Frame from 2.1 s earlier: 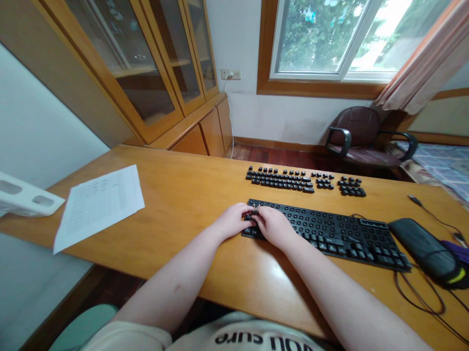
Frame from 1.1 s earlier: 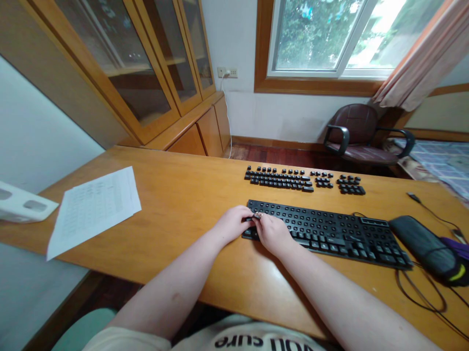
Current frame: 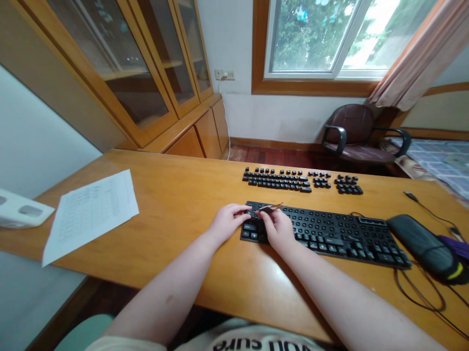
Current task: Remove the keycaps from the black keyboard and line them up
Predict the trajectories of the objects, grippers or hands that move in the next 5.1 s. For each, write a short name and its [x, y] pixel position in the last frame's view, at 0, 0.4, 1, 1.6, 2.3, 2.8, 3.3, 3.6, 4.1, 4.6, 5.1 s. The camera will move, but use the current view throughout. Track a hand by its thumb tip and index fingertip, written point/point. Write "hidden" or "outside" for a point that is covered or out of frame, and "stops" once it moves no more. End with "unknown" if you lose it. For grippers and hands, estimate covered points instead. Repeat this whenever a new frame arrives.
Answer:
wire keycap puller with black handle: [266, 210] [272, 205] [279, 201] [279, 200] [278, 201] [278, 201] [278, 201] [278, 201] [278, 201] [278, 202] [267, 207]
wide black keycap: [251, 213] [251, 212] [240, 198] [242, 182] stops
left hand: [249, 216]/[251, 209] [250, 215]/[252, 210] [243, 203]/[240, 195] [242, 185]/[242, 182] [244, 184]/[244, 180] [247, 184]/[247, 176] [246, 185]/[248, 177] [246, 183]/[247, 176] [244, 182]/[245, 181] [248, 171]/[250, 170] [254, 231]/[257, 217]
right hand: [263, 214]/[258, 214] [267, 208]/[263, 211] [275, 203]/[273, 205] [274, 203]/[272, 205] [274, 203]/[272, 205] [275, 203]/[272, 205] [274, 203]/[271, 205] [274, 203]/[271, 205] [274, 203]/[272, 205] [273, 205]/[273, 202] [262, 210]/[264, 217]

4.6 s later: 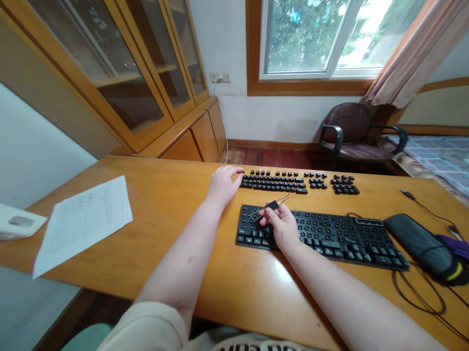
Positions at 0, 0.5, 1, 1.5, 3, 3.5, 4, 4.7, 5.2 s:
wire keycap puller with black handle: [272, 206] [261, 211] [255, 216] [254, 226] stops
left hand: [241, 175]/[243, 173] [248, 236]/[252, 221] [249, 237]/[251, 228] [251, 240]/[253, 237] [248, 237]/[253, 233] [246, 238]/[249, 227] [245, 236]/[248, 228] [249, 241]/[253, 232] [249, 239]/[252, 235]
right hand: [266, 209]/[267, 205] [256, 214]/[259, 221] [251, 221]/[252, 226] [250, 232]/[248, 230] [251, 229]/[252, 233] [252, 225]/[253, 230] [249, 229]/[248, 225] stops

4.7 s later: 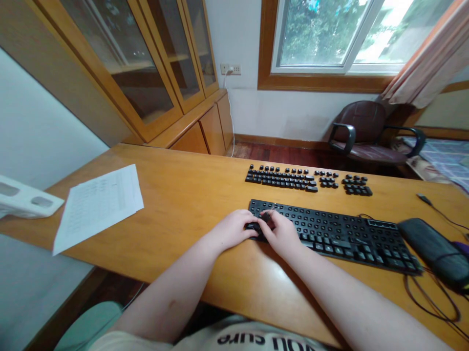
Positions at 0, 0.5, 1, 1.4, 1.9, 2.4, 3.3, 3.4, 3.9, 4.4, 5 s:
wire keycap puller with black handle: [265, 216] [265, 218] [266, 217] [275, 209] [291, 200] [291, 200] [291, 200] [290, 200] [290, 200] [281, 201] [270, 211]
wide black keycap: [252, 226] [252, 226] [253, 226] [251, 220] [248, 203] [248, 189] [250, 185] stops
left hand: [258, 234]/[261, 226] [258, 233]/[261, 229] [258, 230]/[263, 226] [253, 225]/[257, 220] [252, 206]/[250, 200] [249, 191]/[249, 188] [249, 185]/[250, 185] [249, 185]/[250, 184] [250, 185]/[250, 184] [267, 231]/[269, 217] [266, 239]/[264, 225]
right hand: [260, 221]/[260, 218] [261, 222]/[259, 220] [263, 221]/[260, 219] [270, 211]/[268, 209] [286, 199]/[285, 199] [286, 200]/[284, 199] [285, 200]/[284, 200] [285, 200]/[284, 199] [285, 199]/[284, 199] [277, 205]/[273, 206] [268, 215]/[265, 220]

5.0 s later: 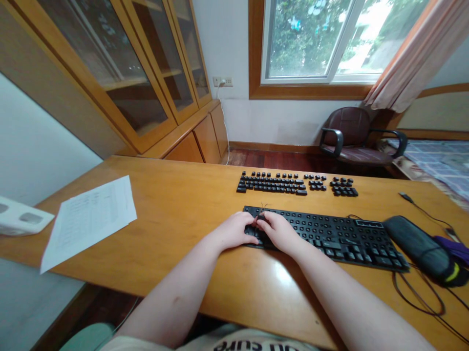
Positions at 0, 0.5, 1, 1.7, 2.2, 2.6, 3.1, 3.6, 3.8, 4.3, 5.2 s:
wire keycap puller with black handle: [261, 216] [260, 229] [266, 222] [274, 216] [276, 219] [280, 210] [285, 209] [288, 206] stops
small black keycap: hidden hidden [256, 228] [257, 218] [256, 223] [262, 218] [255, 211] [245, 203] [245, 181] [249, 190] [248, 190]
left hand: [258, 244]/[256, 231] [258, 236]/[259, 236] [262, 235]/[262, 232] [262, 228]/[263, 213] [263, 228]/[268, 219] [265, 223]/[264, 218] [258, 216]/[253, 212] [245, 202]/[242, 199] [248, 186]/[247, 178] [251, 192]/[255, 186] [249, 193]/[250, 191]
right hand: [259, 221]/[256, 225] [257, 234]/[256, 232] [261, 225]/[259, 228] [267, 217]/[262, 220] [264, 222]/[259, 223] [275, 210]/[265, 214] [281, 208]/[271, 212] [283, 205]/[276, 209] stops

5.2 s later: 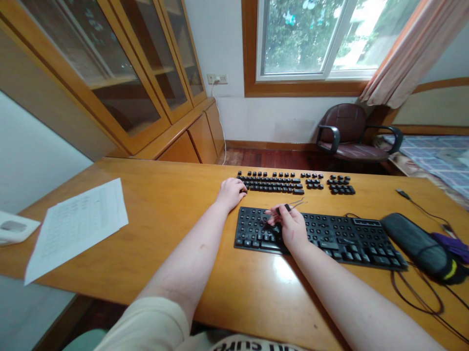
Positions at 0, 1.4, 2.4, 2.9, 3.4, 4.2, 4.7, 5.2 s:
wire keycap puller with black handle: [286, 208] [268, 215] [267, 228] [276, 221] stops
left hand: [245, 194]/[246, 192] [261, 243]/[261, 231] [264, 241]/[264, 238] [262, 233]/[266, 224] [265, 232]/[268, 226] [266, 229]/[269, 217] [267, 234]/[266, 211] [269, 236]/[267, 220]
right hand: [281, 206]/[274, 209] [262, 221]/[265, 227] [263, 231]/[266, 236] [271, 224]/[266, 225] [272, 224]/[267, 226] [274, 219]/[269, 223] [274, 219]/[270, 222] [271, 222]/[267, 223]

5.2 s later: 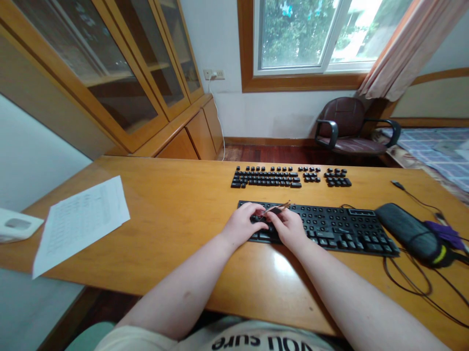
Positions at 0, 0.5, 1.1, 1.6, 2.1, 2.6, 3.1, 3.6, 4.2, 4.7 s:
wire keycap puller with black handle: [276, 211] [279, 210] [279, 213] [275, 222] [270, 228] [267, 233] [268, 235] [280, 226] [277, 231] [286, 220]
small black keycap: [260, 217] [261, 212] [261, 212] [259, 208] [259, 208] [259, 209] [260, 209] [260, 209] [256, 208] [252, 202]
left hand: [267, 227]/[265, 212] [263, 218]/[262, 211] [263, 216]/[261, 211] [262, 215]/[258, 207] [263, 213]/[257, 206] [260, 213]/[260, 208] [260, 215]/[263, 209] [261, 213]/[260, 207] [254, 208]/[251, 205] [254, 207]/[252, 198]
right hand: [269, 214]/[265, 215] [273, 211]/[267, 211] [271, 213]/[269, 209] [268, 220]/[262, 213] [267, 225]/[259, 215] [267, 228]/[256, 217] [267, 229]/[256, 219] [271, 222]/[265, 215] [269, 227]/[261, 221] [275, 216]/[270, 211]

